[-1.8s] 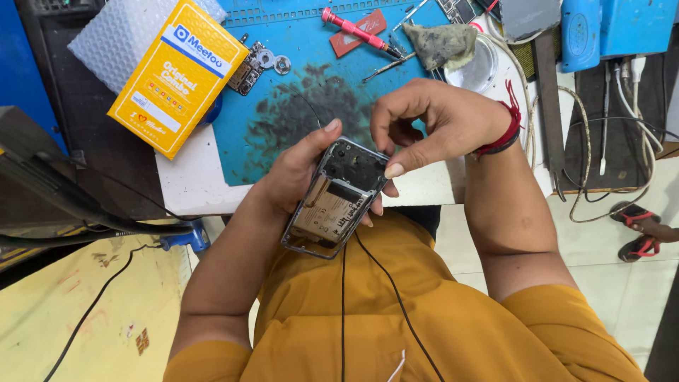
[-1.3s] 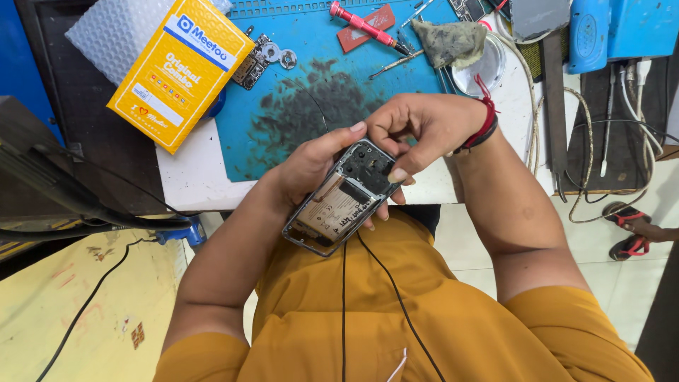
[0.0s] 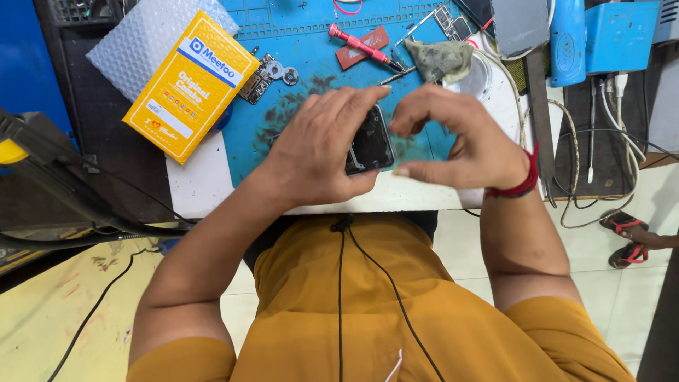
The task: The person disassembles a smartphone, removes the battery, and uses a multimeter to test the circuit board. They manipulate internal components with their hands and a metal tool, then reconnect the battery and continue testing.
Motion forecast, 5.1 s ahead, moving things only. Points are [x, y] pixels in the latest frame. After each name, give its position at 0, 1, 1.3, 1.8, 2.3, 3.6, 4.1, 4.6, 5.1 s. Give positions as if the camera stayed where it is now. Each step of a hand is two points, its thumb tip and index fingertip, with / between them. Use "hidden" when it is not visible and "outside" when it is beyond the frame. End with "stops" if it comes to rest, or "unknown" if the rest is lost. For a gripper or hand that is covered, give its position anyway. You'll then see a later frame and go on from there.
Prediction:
opened smartphone with white battery: [355, 149] [338, 125] [341, 123] [366, 130] [353, 125] [374, 156] [375, 161] [383, 173] [387, 170]
gray phone back frame: [361, 143] [343, 123] [346, 122] [366, 92] hidden [303, 51] stops
left hand: [374, 175]/[382, 88] [388, 147]/[387, 59] [383, 144]/[386, 61] [379, 127]/[380, 29] unknown
right hand: [405, 172]/[403, 135] [414, 115]/[410, 103] [434, 103]/[434, 93] [431, 119]/[438, 107] [410, 138]/[417, 127] [396, 152]/[404, 119] [392, 160]/[395, 147] [394, 168]/[411, 164] [402, 169]/[414, 161]

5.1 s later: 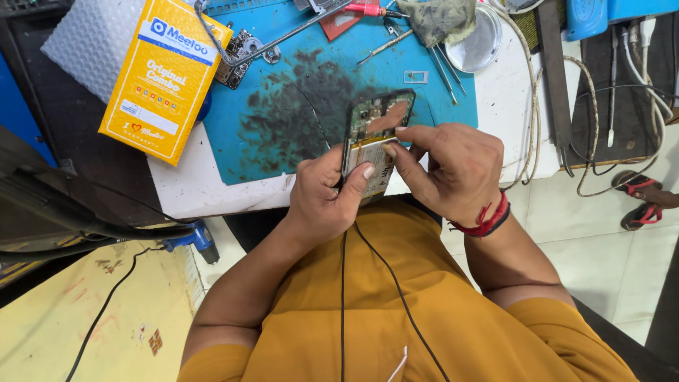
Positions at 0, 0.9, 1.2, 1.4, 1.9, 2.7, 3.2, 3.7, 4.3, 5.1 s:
opened smartphone with white battery: [376, 149] [376, 154] [373, 150] [371, 153] [367, 150] [358, 145] [360, 142] [362, 147] [326, 125] [317, 119]
left hand: [369, 167]/[374, 152] [370, 174]/[375, 158] [367, 170]/[374, 154] [366, 171]/[374, 156] [365, 168]/[373, 156] [361, 162]/[367, 149] [365, 161]/[370, 146] [366, 164]/[366, 147] [332, 147]/[335, 125] [324, 142]/[323, 117]
right hand: [394, 146]/[406, 137] [398, 148]/[414, 142] [394, 150]/[405, 143] [391, 153]/[404, 147] [402, 127]/[398, 101] [385, 117]/[382, 94] [380, 116]/[381, 97] [360, 127]/[386, 77] [420, 150]/[434, 132] [511, 174]/[529, 177]

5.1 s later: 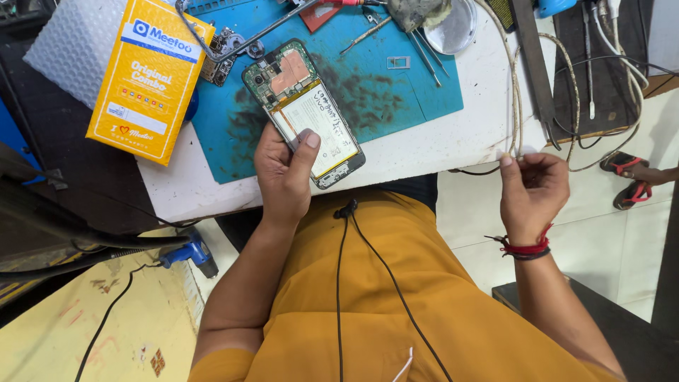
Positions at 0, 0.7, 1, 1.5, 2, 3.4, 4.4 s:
opened smartphone with white battery: [303, 115] [302, 111] [296, 107] [290, 103] [291, 100] [356, 125] [353, 140]
white braided charging cable: [517, 101] [519, 99] [500, 81] [499, 80] [501, 80] [516, 106] [511, 103]
left hand: [313, 138]/[310, 113] [309, 137]/[301, 106] [303, 128]/[295, 94] [305, 126]/[288, 94] [311, 124]/[290, 94] [318, 151]/[286, 128] [314, 148]/[314, 131]
right hand: [504, 160]/[523, 162] [437, 185]/[433, 178] [389, 156]/[390, 136] [380, 148]/[385, 131] [378, 143]/[384, 129] [409, 124]/[387, 111] [384, 140]/[371, 128]

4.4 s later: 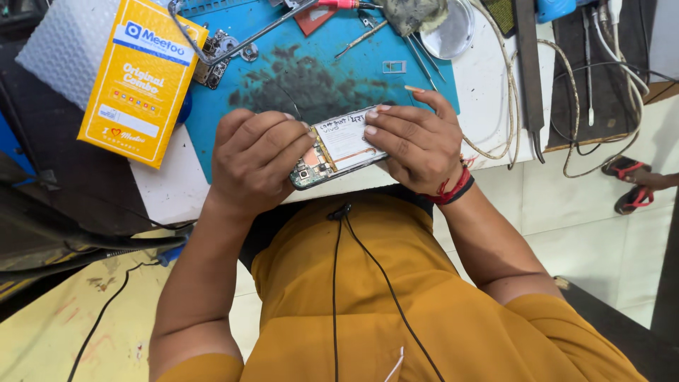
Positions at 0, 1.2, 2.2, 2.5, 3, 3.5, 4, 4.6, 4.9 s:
opened smartphone with white battery: [350, 143] [349, 140] [329, 139] [332, 139] [340, 137] [354, 167] [348, 145] [342, 123] [340, 114]
white braided charging cable: [511, 108] [510, 112] [495, 82] [495, 82] [495, 82] [483, 70] [479, 81] [481, 104] [494, 90]
left hand: [311, 151]/[311, 135] [313, 140]/[301, 122] [343, 146]/[352, 132] [346, 149]/[358, 139] [352, 148]/[365, 131] [370, 190]/[402, 131] [390, 250]/[394, 250] [392, 246]/[387, 250] [349, 135]/[363, 88]
right hand: [382, 143]/[369, 131] [380, 143]/[371, 130] [342, 128]/[345, 107] [345, 127]/[348, 109] [357, 125]/[352, 105] [445, 149]/[475, 129] [439, 181]/[449, 182] [428, 180]/[441, 184] [410, 115]/[428, 86]

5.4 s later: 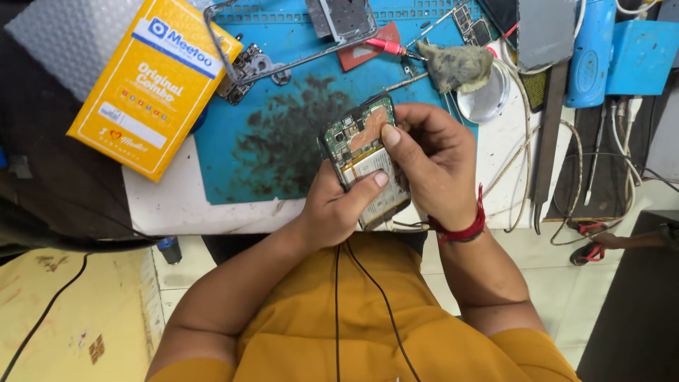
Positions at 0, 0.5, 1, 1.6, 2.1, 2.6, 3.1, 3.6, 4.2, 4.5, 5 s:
opened smartphone with white battery: [366, 161] [366, 166] [358, 163] [365, 168] [374, 175] [362, 161] [363, 161] [364, 159] [363, 158] [364, 158] [367, 161]
left hand: [379, 178]/[392, 162] [378, 175]/[388, 168] [374, 167]/[385, 157] [378, 175]/[387, 166] [380, 183]/[391, 183] [372, 172]/[389, 149] [369, 170]/[387, 151] [370, 168]/[379, 161] [368, 168]/[375, 167] [373, 170]/[382, 165] [374, 171]/[379, 173]
right hand: [390, 134]/[387, 112] [381, 130]/[376, 120] [377, 154]/[380, 146] [379, 160]/[371, 150] [385, 162]/[398, 149] [400, 143]/[413, 140] [392, 126]/[389, 90] [378, 119]/[365, 92] [371, 120]/[366, 98] [384, 114]/[365, 99] [373, 128]/[363, 100]

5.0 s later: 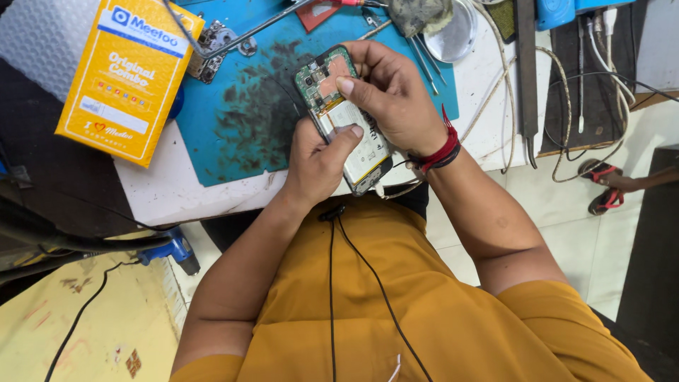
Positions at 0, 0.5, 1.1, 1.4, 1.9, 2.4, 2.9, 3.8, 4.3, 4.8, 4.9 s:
left hand: [354, 131]/[359, 133] [352, 129]/[357, 130] [351, 129]/[358, 130] [351, 130]/[359, 132] [352, 131]/[357, 134] [353, 130]/[359, 126] [358, 135]/[364, 133] [358, 140]/[364, 131] [357, 143]/[368, 139] [365, 146]/[371, 142] [365, 146]/[371, 142]
right hand: [342, 82]/[329, 57] [340, 81]/[332, 57] [338, 82]/[330, 58] [337, 84]/[329, 60] [338, 85]/[330, 60] [358, 68]/[358, 42] [356, 113]/[354, 101] [352, 116]/[358, 97] [357, 122]/[351, 100] [361, 128]/[366, 111] [362, 129]/[367, 111]

